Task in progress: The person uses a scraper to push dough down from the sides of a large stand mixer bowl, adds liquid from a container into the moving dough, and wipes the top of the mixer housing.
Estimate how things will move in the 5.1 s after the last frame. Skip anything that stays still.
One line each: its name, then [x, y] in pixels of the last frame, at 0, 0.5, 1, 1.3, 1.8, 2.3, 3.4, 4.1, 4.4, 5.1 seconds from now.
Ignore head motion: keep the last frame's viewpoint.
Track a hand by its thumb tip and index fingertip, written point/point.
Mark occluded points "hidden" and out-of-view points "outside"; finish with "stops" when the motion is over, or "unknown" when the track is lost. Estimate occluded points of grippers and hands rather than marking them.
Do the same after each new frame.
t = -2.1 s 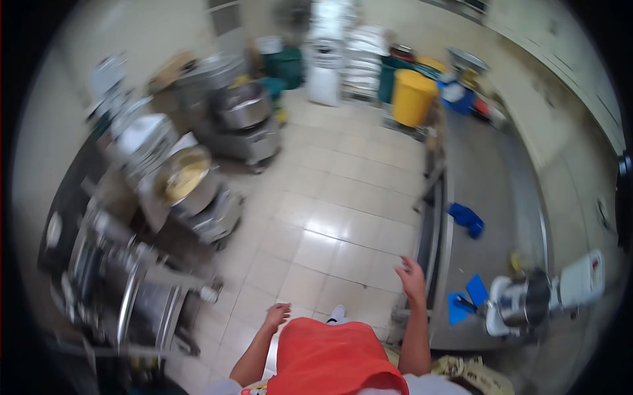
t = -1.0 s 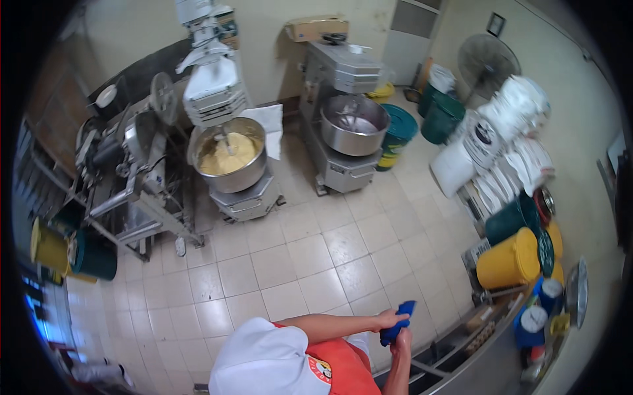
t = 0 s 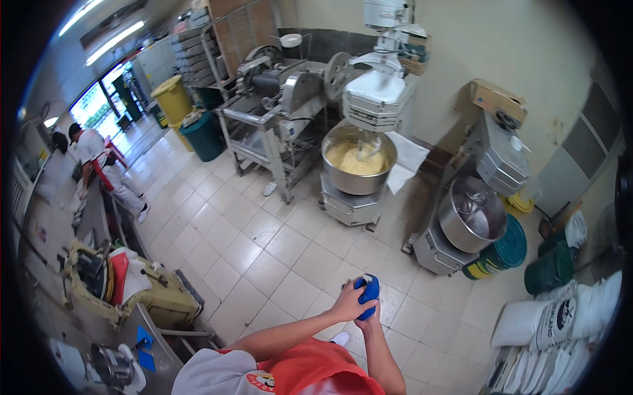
blue cloth: [368, 295] [288, 277] [167, 296] [148, 368] [166, 388] [166, 388] hidden hidden hidden hidden
blue plastic dough scraper: [145, 359] [145, 359] [145, 359] [145, 359] [145, 359] [146, 362] [186, 275] [319, 202] [356, 160] [353, 165]
left hand: [374, 299]/[365, 288] [286, 277]/[296, 282] [167, 293]/[170, 298] [144, 363]/[145, 371] [161, 353]/[158, 362] [151, 357]/[149, 370] [191, 283]/[181, 274] [277, 194]/[275, 186] [262, 125]/[254, 125] [266, 102]/[259, 100]
right hand: [377, 289]/[363, 286] [304, 273]/[286, 284] [243, 295]/[243, 283] [233, 291]/[236, 285] [281, 263]/[284, 263] [268, 276]/[272, 275] [205, 276]/[209, 275] [320, 205]/[321, 205] [360, 163]/[362, 163] [361, 160]/[366, 164]

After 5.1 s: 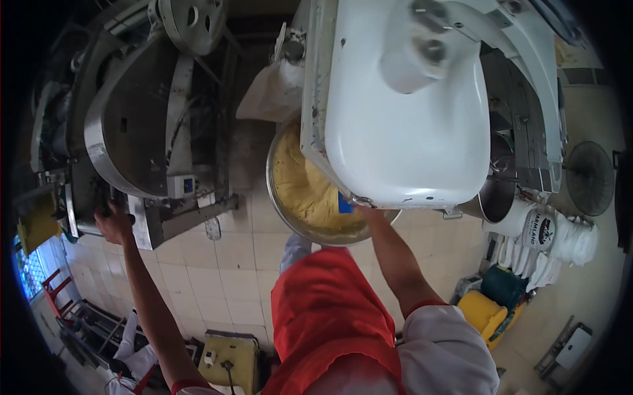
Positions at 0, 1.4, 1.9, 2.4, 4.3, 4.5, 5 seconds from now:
blue plastic dough scraper: [346, 202] [373, 224] [392, 202] [395, 202] [335, 229] [343, 209] [391, 200]
right hand: [354, 181]/[359, 177] [368, 220]/[372, 212] [371, 221]/[375, 214] [368, 223]/[371, 217] [339, 226]/[342, 223] [341, 208]/[342, 197] [362, 186]/[363, 182]

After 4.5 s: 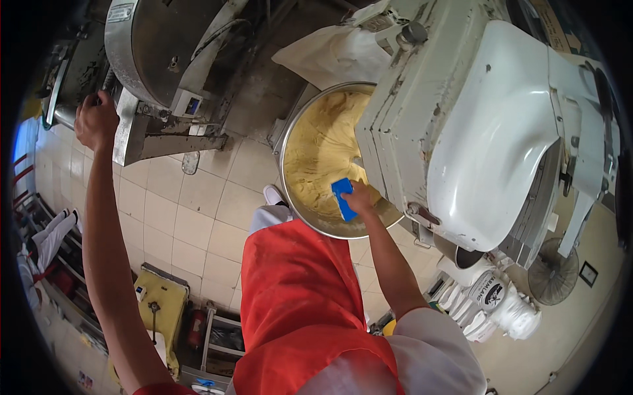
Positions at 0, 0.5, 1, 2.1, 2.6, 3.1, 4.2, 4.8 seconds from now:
blue plastic dough scraper: [345, 198] [396, 211] [362, 223] [386, 214] [319, 212] [348, 201] [333, 176] [397, 210]
right hand: [340, 195]/[345, 186] [373, 185]/[373, 181] [355, 214]/[359, 213] [365, 203]/[371, 202] [316, 204]/[320, 208] [340, 185]/[346, 187] [326, 166]/[328, 167] [365, 213]/[371, 207]

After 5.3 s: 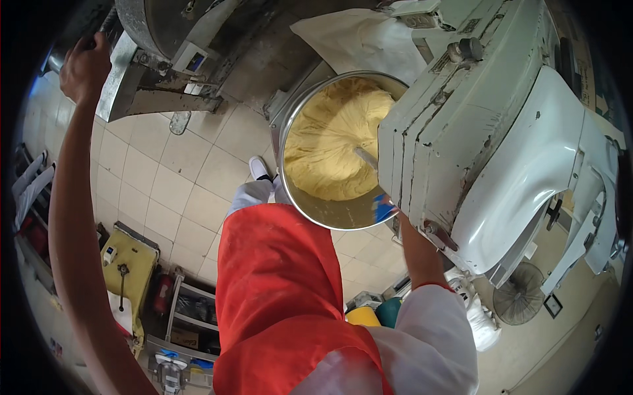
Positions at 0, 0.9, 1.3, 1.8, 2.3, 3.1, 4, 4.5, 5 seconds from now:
blue plastic dough scraper: [384, 210] [361, 191] [337, 187] [394, 206] [335, 210] [328, 203] [367, 206] [381, 210] [357, 214]
right hand: [347, 203]/[353, 199] [351, 184]/[353, 184] [343, 190]/[352, 179] [376, 194]/[383, 188] [337, 210]/[340, 208] [332, 205]/[339, 198] [354, 207]/[359, 200] [356, 200]/[357, 195] [342, 205]/[344, 201]

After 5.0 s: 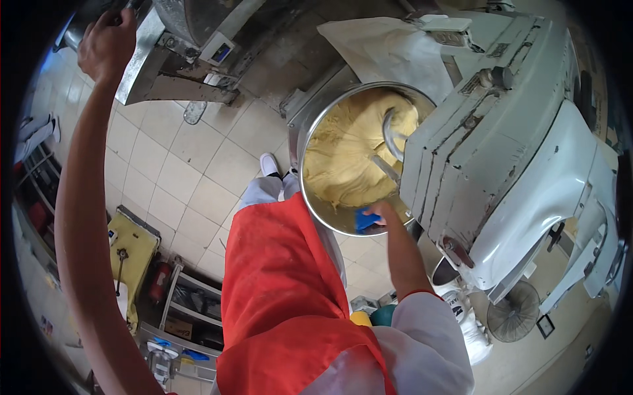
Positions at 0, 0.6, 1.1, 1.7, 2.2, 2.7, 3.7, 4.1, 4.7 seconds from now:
blue plastic dough scraper: [366, 219] [350, 189] [330, 181] [347, 178] [361, 179] [351, 185] [331, 190] [332, 171] [328, 180]
right hand: [352, 209]/[355, 205] [359, 182]/[358, 180] [329, 187]/[336, 189] [348, 183]/[352, 182] [364, 184]/[366, 184] [356, 182]/[358, 179] [328, 185]/[337, 181] [330, 178]/[337, 172] [326, 178]/[339, 169]

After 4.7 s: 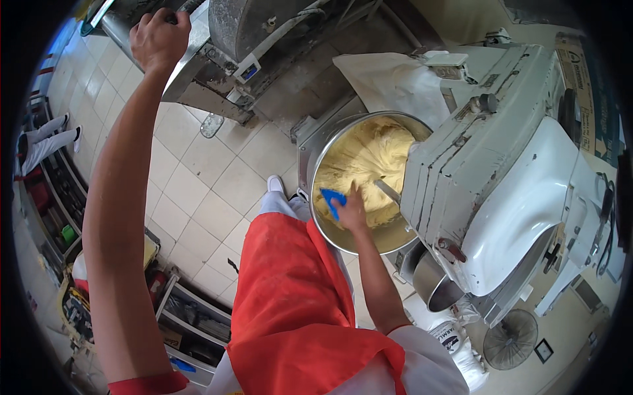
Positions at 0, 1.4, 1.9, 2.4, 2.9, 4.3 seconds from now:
blue plastic dough scraper: [333, 202] [328, 202] [326, 212] [323, 212] [319, 211] [323, 202]
left hand: [178, 13]/[169, 12] [183, 4]/[174, 4] [176, 9]/[166, 9] [167, 9]/[155, 7] [174, 10]/[163, 8] [179, 9]/[169, 7]
right hand: [332, 200]/[344, 193] [328, 193]/[332, 190] [333, 218]/[332, 213] [317, 154]/[319, 151] [321, 214]/[324, 209] [328, 201]/[330, 195]

